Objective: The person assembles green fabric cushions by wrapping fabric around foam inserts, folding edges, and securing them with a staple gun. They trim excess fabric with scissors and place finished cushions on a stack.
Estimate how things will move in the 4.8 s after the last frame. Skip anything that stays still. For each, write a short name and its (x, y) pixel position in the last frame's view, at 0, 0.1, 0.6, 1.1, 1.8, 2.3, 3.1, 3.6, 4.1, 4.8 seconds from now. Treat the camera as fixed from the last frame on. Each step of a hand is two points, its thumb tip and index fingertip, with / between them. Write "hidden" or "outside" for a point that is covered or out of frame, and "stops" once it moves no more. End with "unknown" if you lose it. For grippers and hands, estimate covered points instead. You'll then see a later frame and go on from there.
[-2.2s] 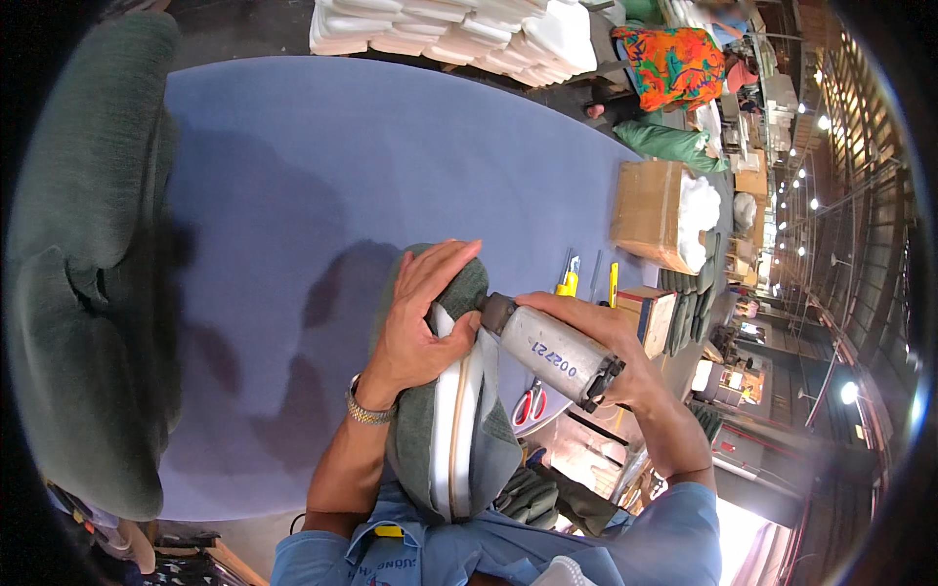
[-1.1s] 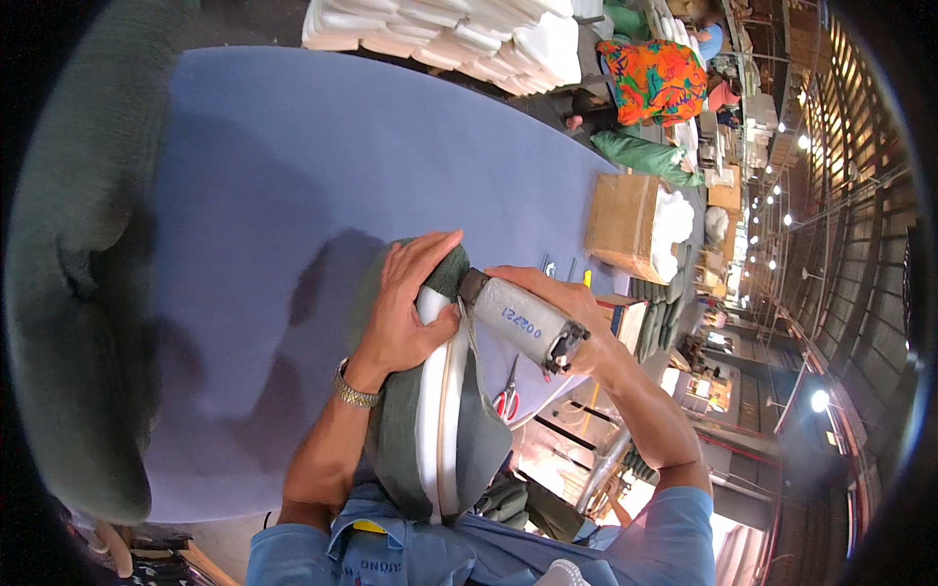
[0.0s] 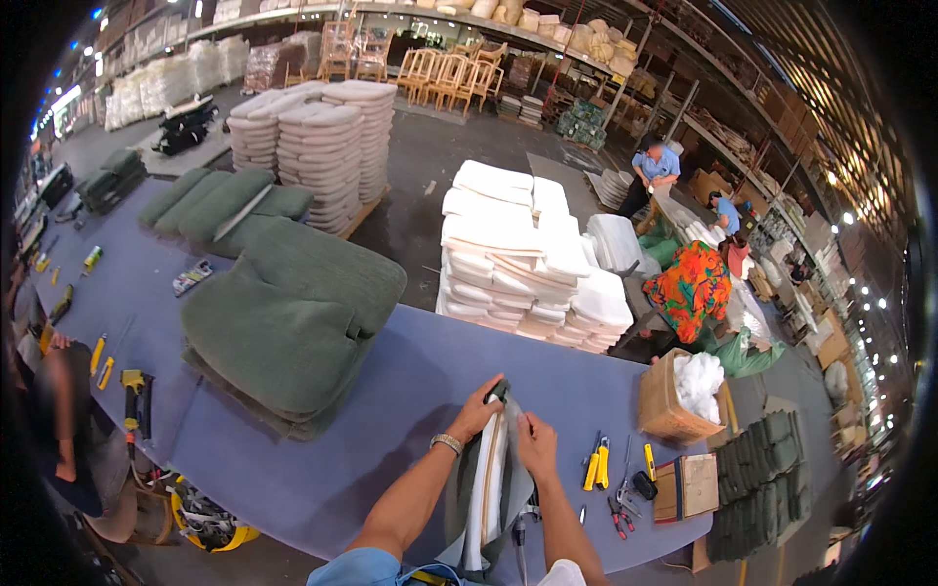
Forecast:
green fabric cushion with exposed white foam: (487, 476) (480, 474) (525, 523) (526, 539) (456, 550) (486, 552) (471, 545) (467, 544) (463, 542) (495, 552)
left hand: (499, 406)/(503, 376) (489, 401)/(491, 364) (527, 468)/(541, 424) (506, 514)/(520, 477) (476, 500)/(478, 473) (513, 493)/(518, 476) (494, 488)/(503, 478) (491, 485)/(499, 475) (488, 482)/(495, 475) (508, 501)/(511, 482)
right hand: (518, 421)/(518, 421) (515, 414)/(510, 423) (545, 471)/(548, 461) (542, 506)/(531, 514) (496, 493)/(473, 498) (531, 507)/(524, 509) outside outside outside outside

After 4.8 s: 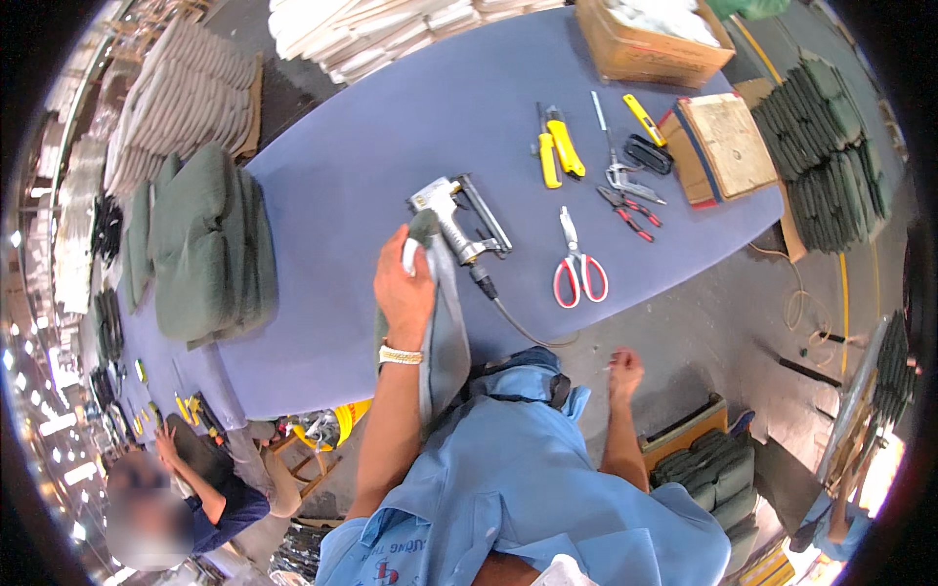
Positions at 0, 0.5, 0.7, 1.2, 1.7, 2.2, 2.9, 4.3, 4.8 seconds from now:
green fabric cushion with exposed white foam: (437, 322) (430, 318) (429, 318) (424, 319) (427, 343) (424, 336) (420, 338) stops
large yellow utility knife: (564, 144) (564, 144) (559, 138) (582, 178) (421, 281) (443, 295) (429, 294) (431, 300) (430, 306)
left hand: (418, 251)/(404, 228) (417, 252)/(414, 229) (417, 254)/(418, 232) (418, 249)/(416, 237) (419, 245)/(419, 245) (413, 241)/(416, 238) (418, 242)/(417, 243) (413, 243)/(412, 242) (408, 238)/(407, 241)
right hand: (623, 351)/(615, 351) (579, 176)/(588, 156) (572, 172)/(582, 150) (598, 187)/(589, 175) (424, 254)/(417, 252) (435, 268)/(433, 266) (421, 259)/(422, 254) (422, 275)/(424, 275) (419, 280)/(422, 281)

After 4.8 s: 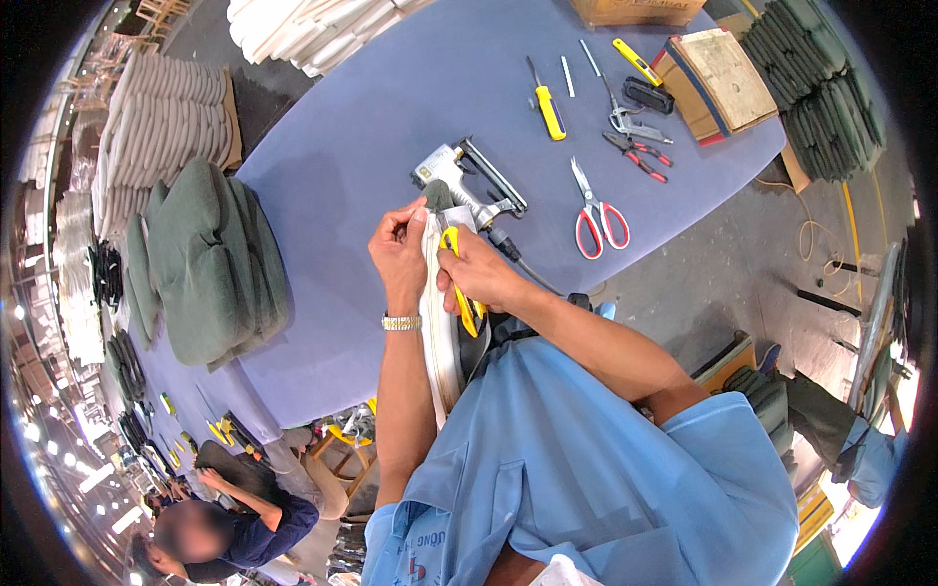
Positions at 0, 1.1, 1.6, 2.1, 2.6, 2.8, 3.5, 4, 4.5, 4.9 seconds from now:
green fabric cushion with exposed white foam: (446, 315) (444, 312) (444, 308) (449, 300) (452, 294) (456, 295) (453, 287) (451, 288) (443, 291) (329, 303)
large yellow utility knife: (459, 275) (462, 264) (464, 268) (517, 211) (555, 170) (544, 177) stops
left hand: (420, 211)/(419, 215) (415, 212)/(418, 214) (411, 208)/(414, 208) (410, 208)/(413, 206) (435, 231)/(420, 209) (456, 244)/(410, 197) (434, 200)/(433, 191) (422, 197)/(425, 199) (428, 158)/(444, 180) (180, 215)/(228, 206)
right hand: (439, 252)/(442, 253) (441, 237)/(438, 235) (442, 241)/(442, 243) (496, 209)/(505, 195) (549, 181)/(555, 157) (515, 173)/(522, 158) (463, 218)/(452, 225) (473, 222)/(474, 229) (446, 260)/(462, 262) (354, 251)/(336, 252)

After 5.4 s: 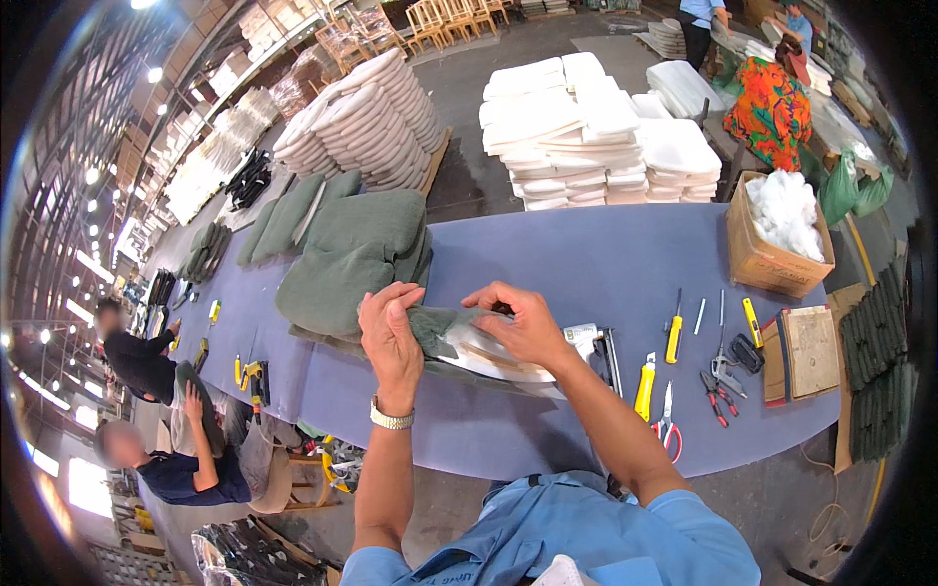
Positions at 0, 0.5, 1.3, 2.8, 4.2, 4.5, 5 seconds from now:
green fabric cushion with exposed white foam: (472, 352) (503, 365) (473, 354) (472, 367) (475, 364) (476, 358) (478, 355)
scissors with red and white handles: (665, 428) (665, 428) (667, 420) (500, 392) (499, 399) (497, 395) (507, 391)
left hand: (399, 302)/(417, 292) (470, 375)/(480, 337) (421, 387)/(425, 341) (429, 401)/(436, 352) (428, 396)/(436, 349) (431, 391)/(438, 344) (431, 386)/(433, 330)
right hand: (471, 311)/(485, 317) (463, 302)/(483, 325) (662, 438)/(677, 417) (492, 434)/(493, 397) (489, 433)/(493, 396) (486, 427)/(494, 392) (495, 429)/(500, 394)

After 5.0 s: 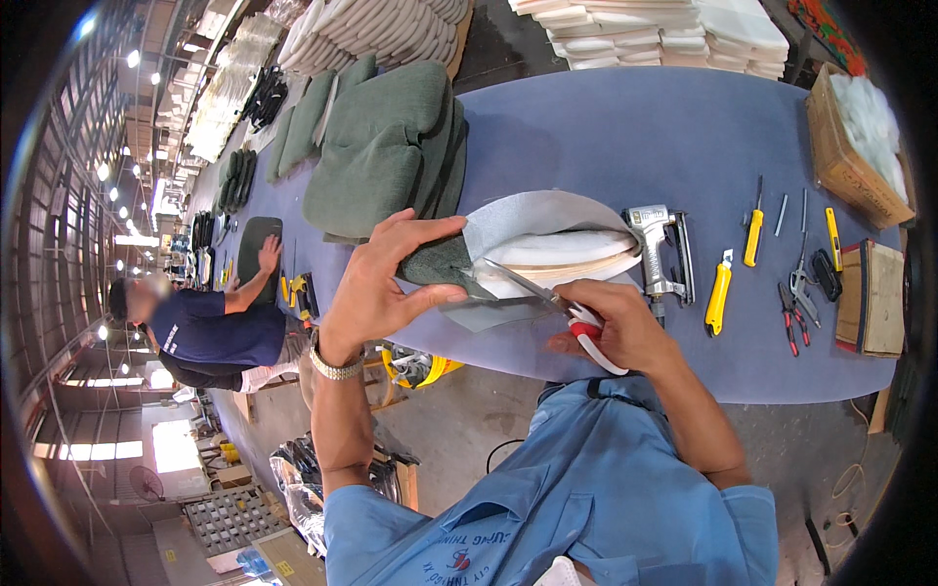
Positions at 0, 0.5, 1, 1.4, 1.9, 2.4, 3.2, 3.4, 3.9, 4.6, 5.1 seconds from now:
green fabric cushion with exposed white foam: (522, 258) (521, 261) (523, 260) (524, 253) (524, 210) (565, 196) (525, 158) (522, 155) (509, 216) (571, 341) (573, 363)
scissors with red and white handles: (561, 308) (557, 314) (562, 319) (563, 313) (739, 302) (758, 306) stops
left hand: (463, 302)/(459, 228) (465, 304)/(462, 245) (468, 303)/(468, 244) (468, 298)/(467, 234) (461, 207)/(440, 170) (560, 89)/(546, 113) (494, 124)/(465, 83) (602, 222)/(518, 182) (529, 275)/(488, 234) (574, 359)/(566, 306) (603, 310)/(601, 267)
right hand: (548, 350)/(554, 303) (547, 356)/(547, 302) (551, 360)/(538, 325) (557, 351)/(545, 311) (733, 297)/(748, 278) (644, 204)/(649, 206) (528, 107)/(546, 121) (508, 112)/(528, 126) (467, 145)/(486, 160) (603, 269)/(605, 288) (611, 301)/(618, 317)

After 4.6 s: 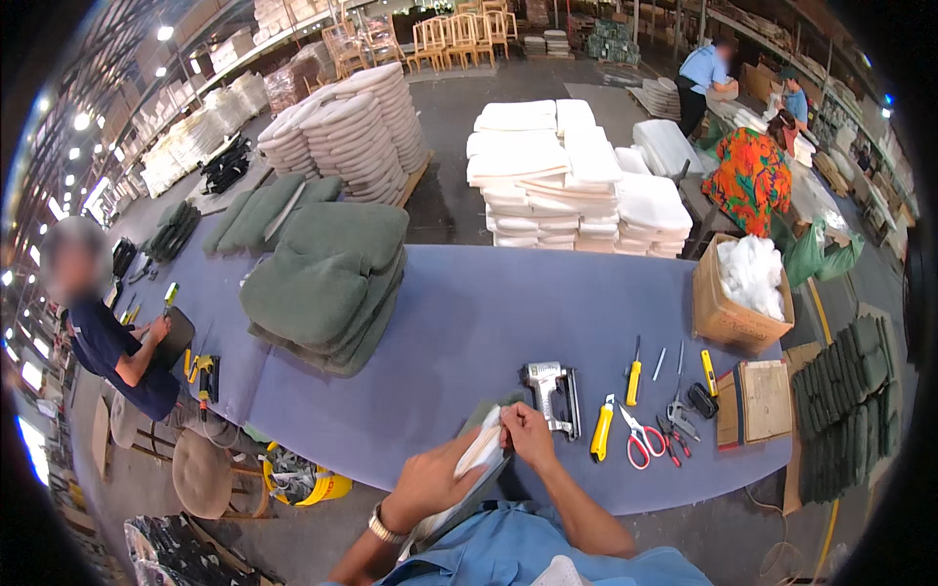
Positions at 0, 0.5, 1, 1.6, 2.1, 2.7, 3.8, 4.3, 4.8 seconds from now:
green fabric cushion with exposed white foam: (476, 461) (476, 482) (476, 486) (477, 474) (476, 482) (498, 478) (494, 470) stops
silver pneumatic staple gun: (553, 397) (553, 397) (553, 397) (553, 397) (553, 397) (561, 385) (566, 462) (559, 461) (556, 471)
left hand: (483, 470)/(479, 428) (503, 440)/(503, 407) (502, 455)/(518, 417) (519, 419)/(531, 406) (521, 445)/(523, 407) (528, 445)/(525, 409) (521, 454)/(528, 413) stops
right hand: (505, 409)/(504, 425) (511, 433)/(515, 447) (519, 440)/(520, 455) (512, 446)/(510, 453) (547, 442)/(534, 458) (556, 411)/(575, 388) (552, 481)/(562, 455) (546, 478)/(553, 456) (539, 492)/(551, 461)

